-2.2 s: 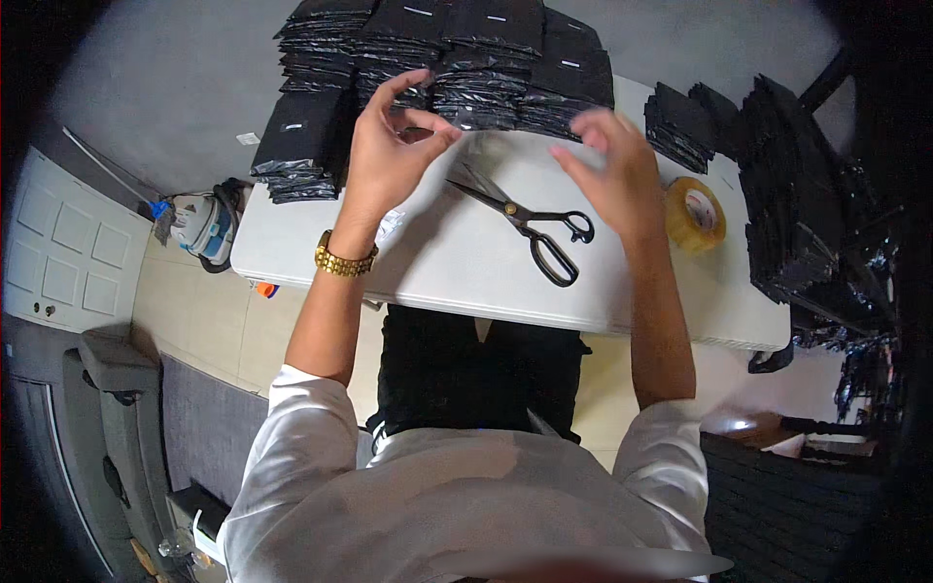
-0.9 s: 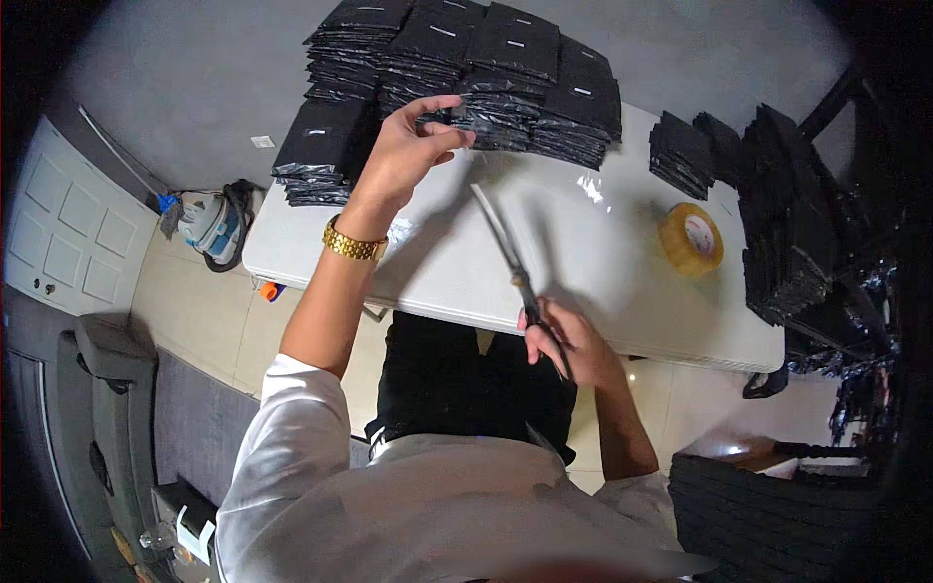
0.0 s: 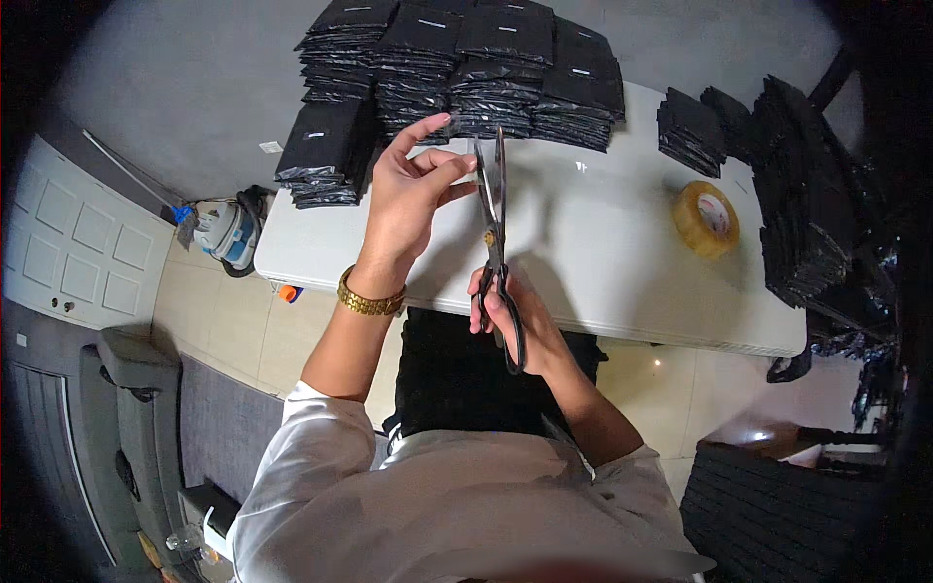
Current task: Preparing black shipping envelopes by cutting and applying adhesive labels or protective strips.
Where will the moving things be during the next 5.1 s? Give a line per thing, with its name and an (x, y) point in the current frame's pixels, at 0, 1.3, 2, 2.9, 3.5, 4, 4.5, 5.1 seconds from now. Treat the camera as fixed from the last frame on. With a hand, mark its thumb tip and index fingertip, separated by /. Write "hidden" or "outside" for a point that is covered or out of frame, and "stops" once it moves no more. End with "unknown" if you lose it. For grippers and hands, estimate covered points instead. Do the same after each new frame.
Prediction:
black scissors: (494, 251) (486, 235) (492, 187) stops
long clear tape strip: (539, 160) (534, 166) (610, 229) (606, 242) (609, 232) (599, 198) (569, 178) (580, 182)
small clear tape piece: (458, 124) (458, 127) (387, 109) (480, 165) (486, 158) (503, 115) (514, 105) (505, 84)
small clear tape piece: hidden hidden (404, 125) (497, 189) (508, 175) (525, 130) stops
left hand: (465, 160)/(447, 123) (456, 162)/(444, 126) (396, 135)/(376, 106) (484, 199)/(474, 157) (495, 211)/(479, 157) (547, 211)/(502, 125) (569, 199)/(505, 106) (551, 187)/(497, 102)
right hand: (483, 290)/(477, 296) (474, 271)/(471, 287) (489, 214)/(520, 222) (577, 277)/(596, 254) (583, 271)/(598, 267) (581, 203)/(605, 187) (547, 215)/(571, 164) (531, 236)/(554, 171)

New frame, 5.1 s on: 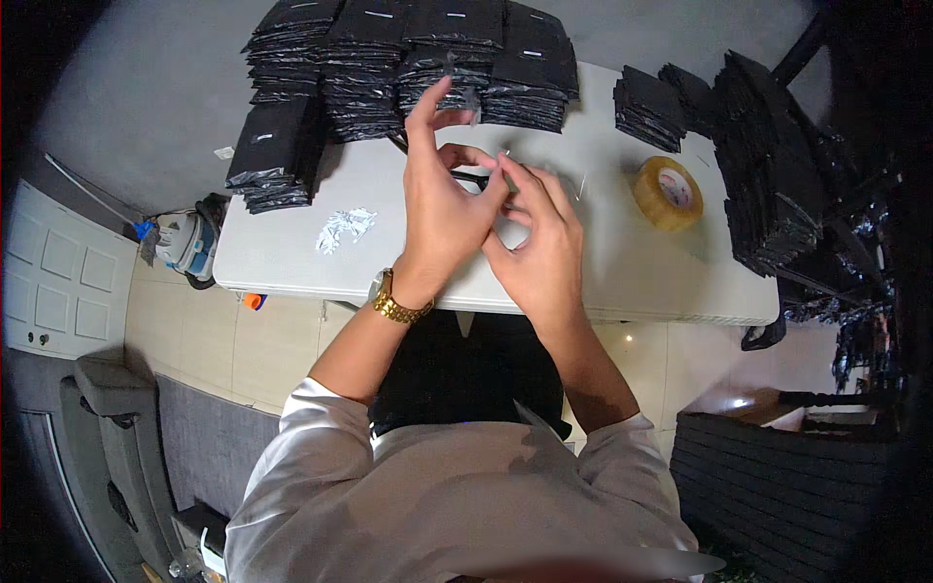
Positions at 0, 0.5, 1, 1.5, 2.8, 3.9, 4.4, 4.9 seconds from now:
black scissors: (464, 176) (464, 176) (464, 176) (464, 176) (462, 241) (479, 232) (474, 221) (473, 222)
long clear tape strip: (534, 163) (525, 169) (523, 157) (507, 146) (517, 137) (534, 153) (530, 156) (534, 161)
small clear tape piece: (450, 69) (433, 82) (427, 72) (386, 58) (409, 45) (409, 72) stops
small clear tape piece: (474, 106) (475, 111) (469, 104) (432, 88) (445, 76) (445, 101) stops
left hand: (503, 170)/(443, 87) (475, 178)/(430, 85) (471, 160)/(418, 74) (437, 141)/(383, 65) (446, 122)/(399, 50) (452, 138)/(398, 78) stops
right hand: (485, 222)/(506, 154) (495, 171)/(492, 152) (485, 162)/(493, 152) (534, 166)/(552, 144) (516, 270)/(516, 249) (467, 276)/(457, 272) (462, 263)/(452, 266) (458, 262)/(455, 270)

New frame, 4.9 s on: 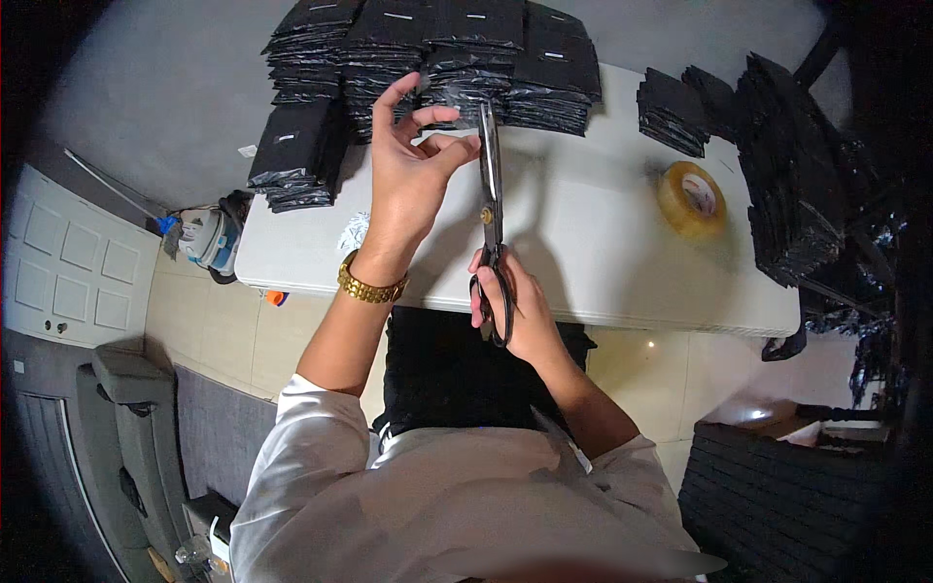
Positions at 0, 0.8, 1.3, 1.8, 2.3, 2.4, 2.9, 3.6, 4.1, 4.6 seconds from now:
black scissors: (491, 227) (495, 221) (486, 221) (471, 223) stops
long clear tape strip: (554, 166) (571, 187) (571, 187) (571, 187) (571, 187) (567, 190) (546, 180) (556, 157) (560, 157) (549, 156)
small clear tape piece: (427, 80) (390, 62) (419, 99) (364, 91) (395, 87) (401, 88) (405, 91) (506, 87) (497, 85) (464, 74)
small clear tape piece: (464, 103) (413, 69) (442, 114) (393, 97) (430, 94) (437, 98) (436, 98) (520, 104) (517, 105) (470, 88)
small clear tape piece: hidden (453, 104) (460, 141) (427, 123) (448, 123) (450, 127) (457, 119) (535, 135) (531, 136) (500, 128)
left hand: (469, 142)/(418, 82) (437, 120)/(386, 64) (430, 120)/(418, 102) (391, 128)/(359, 89) (412, 137)/(391, 85) (418, 141)/(396, 88) (436, 151)/(401, 89) (524, 140)/(503, 88) (524, 157)/(496, 89) (505, 160)/(461, 78)
right hand: (477, 266)/(475, 274) (481, 256)/(481, 270) (477, 263)/(480, 266) (493, 252)/(509, 244) (565, 178)/(561, 156) (560, 180)/(557, 158) (552, 191)/(555, 180) (574, 184)/(573, 168) (581, 192)/(580, 179) (579, 184)/(578, 163)

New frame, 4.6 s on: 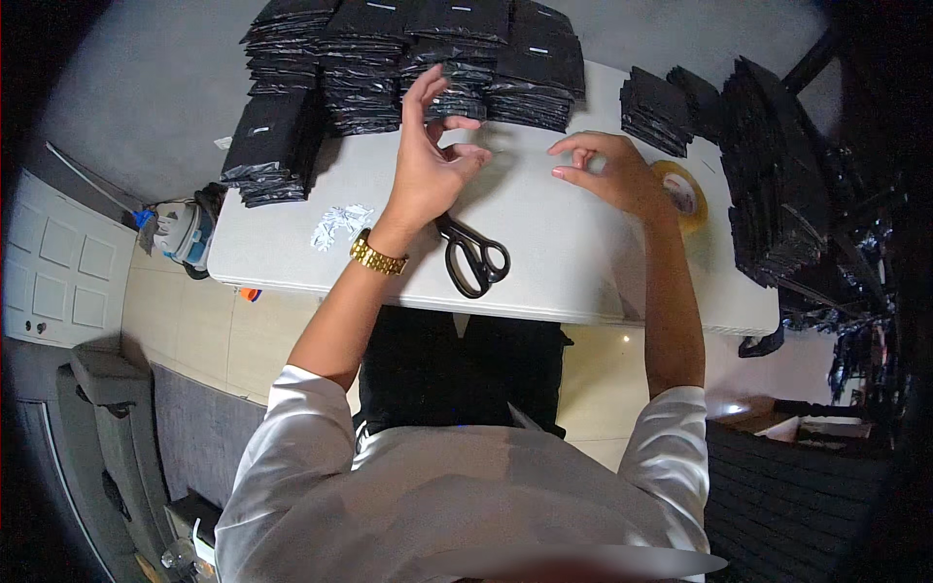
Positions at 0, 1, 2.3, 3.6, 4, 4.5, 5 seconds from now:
black scissors: (450, 229) (450, 229) (462, 218) (487, 235) (483, 234) (481, 221) (476, 207)
long clear tape strip: (534, 153) (531, 145) (532, 144) (525, 149) (523, 150) (523, 159) (568, 171)
small clear tape piece: (446, 66) (450, 58) (426, 40) (421, 21) (425, 15) (429, 18) (410, 16)
small clear tape piece: (481, 122) (482, 117) (449, 98) (452, 93) (453, 91) (453, 91) (439, 89)
left hand: (484, 155)/(444, 70) (487, 151)/(441, 60) (448, 133)/(415, 46) (464, 131)/(420, 36) (466, 126)/(427, 32) (468, 131)/(429, 37) (457, 125)/(415, 33)
right hand: (560, 181)/(560, 159) (509, 159)/(515, 148) (512, 234)/(513, 231) (473, 268)/(465, 276) (468, 269)/(462, 277) (465, 253)/(461, 267) (458, 236)/(463, 255)

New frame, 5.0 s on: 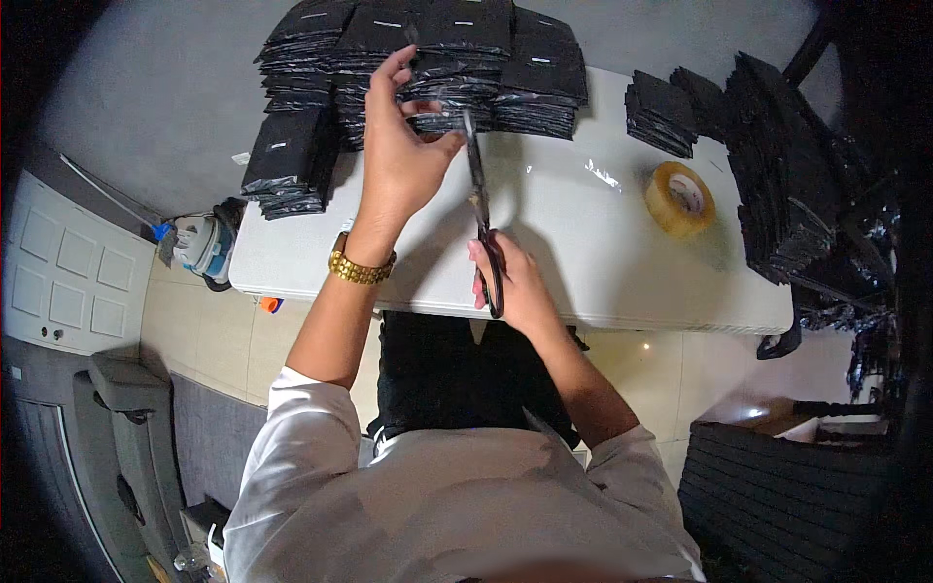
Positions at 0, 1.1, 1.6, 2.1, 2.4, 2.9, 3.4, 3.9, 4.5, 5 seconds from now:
black scissors: (483, 214) (523, 238) stops
small clear tape piece: (411, 35) (510, 137) (602, 157) (593, 147) (607, 146) (663, 162) (689, 176) (687, 186) (703, 180) (740, 199)
small clear tape piece: hidden (547, 151) (635, 186) (625, 151) (640, 154) (690, 184) (713, 203) (705, 180) (716, 205) (745, 220)
small clear tape piece: (443, 103) (553, 178) (640, 212) (642, 205) (653, 214) (691, 234) (712, 248) (715, 237) (717, 249) (738, 271)
small clear tape piece: (459, 134) (580, 234) (633, 263) (641, 256) (645, 268) (684, 280) (702, 286) (707, 281) (699, 297) (705, 295)
left hand: (463, 137)/(417, 51) (540, 241)/(499, 140) (616, 259)/(594, 157) (630, 258)/(584, 150) (640, 260)/(599, 149) (681, 273)/(650, 157) (696, 281)/(677, 173) (702, 273)/(686, 179) (700, 282)/(699, 179) (716, 295)/(739, 202)
right hand: (468, 243)/(474, 262) (559, 278)/(585, 226) (623, 275)/(628, 258) (630, 270)/(635, 255) (644, 275)/(640, 251) (676, 298)/(677, 286) (689, 304)/(689, 293) (701, 295)/(702, 286) (694, 307)/(694, 306) (706, 310)/(707, 309)

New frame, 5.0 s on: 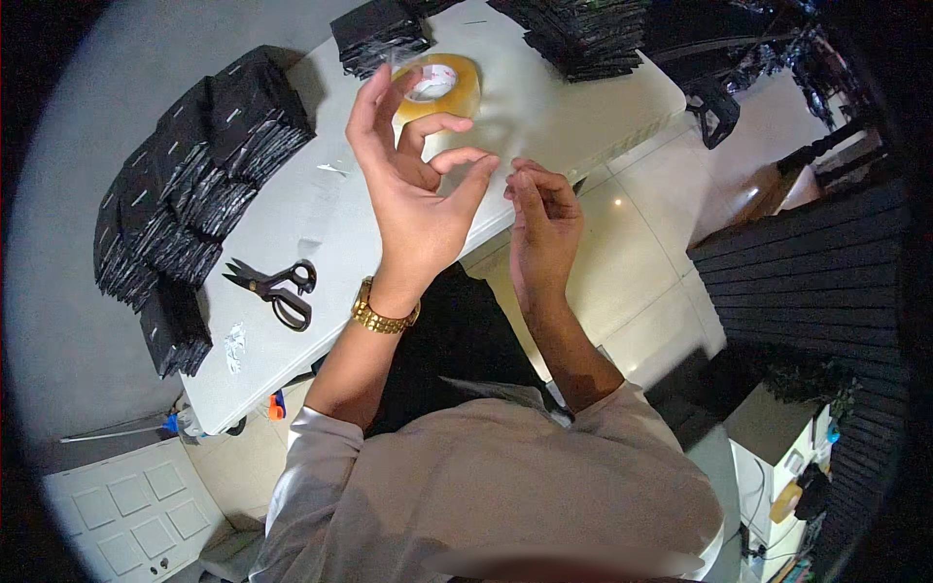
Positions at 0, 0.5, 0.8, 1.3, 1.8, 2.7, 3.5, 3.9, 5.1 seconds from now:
small clear tape piece: (391, 60) (501, 106) (489, 120) (496, 120) (498, 114) (400, 144) (427, 142) (467, 136) (461, 123)
small clear tape piece: (423, 69) (460, 96) (478, 110) (501, 129) (515, 134) (448, 151) (452, 145) (474, 144) hidden
small clear tape piece: (475, 121) (520, 160) (508, 168) (509, 168) (512, 161) (479, 213) (486, 238) (494, 225) (493, 218)
small clear tape piece: (506, 163) (527, 206) (515, 213) (513, 208) (513, 202) hidden hidden hidden hidden
left hand: (488, 163)/(383, 69) (519, 197)/(493, 113) (508, 205)/(484, 125) (502, 202)/(492, 128) (504, 201)/(505, 131) (466, 238)/(400, 154) (478, 231)/(416, 148) (492, 220)/(457, 143) (478, 201)/(450, 133)
right hand: (519, 176)/(522, 173) (532, 219)/(533, 213) (518, 227)/(520, 222) (513, 223)/(535, 239) (510, 218)/(530, 236) (503, 228)/(494, 211) (494, 247)/(490, 243) (502, 235)/(500, 229) (497, 232)/(517, 252)

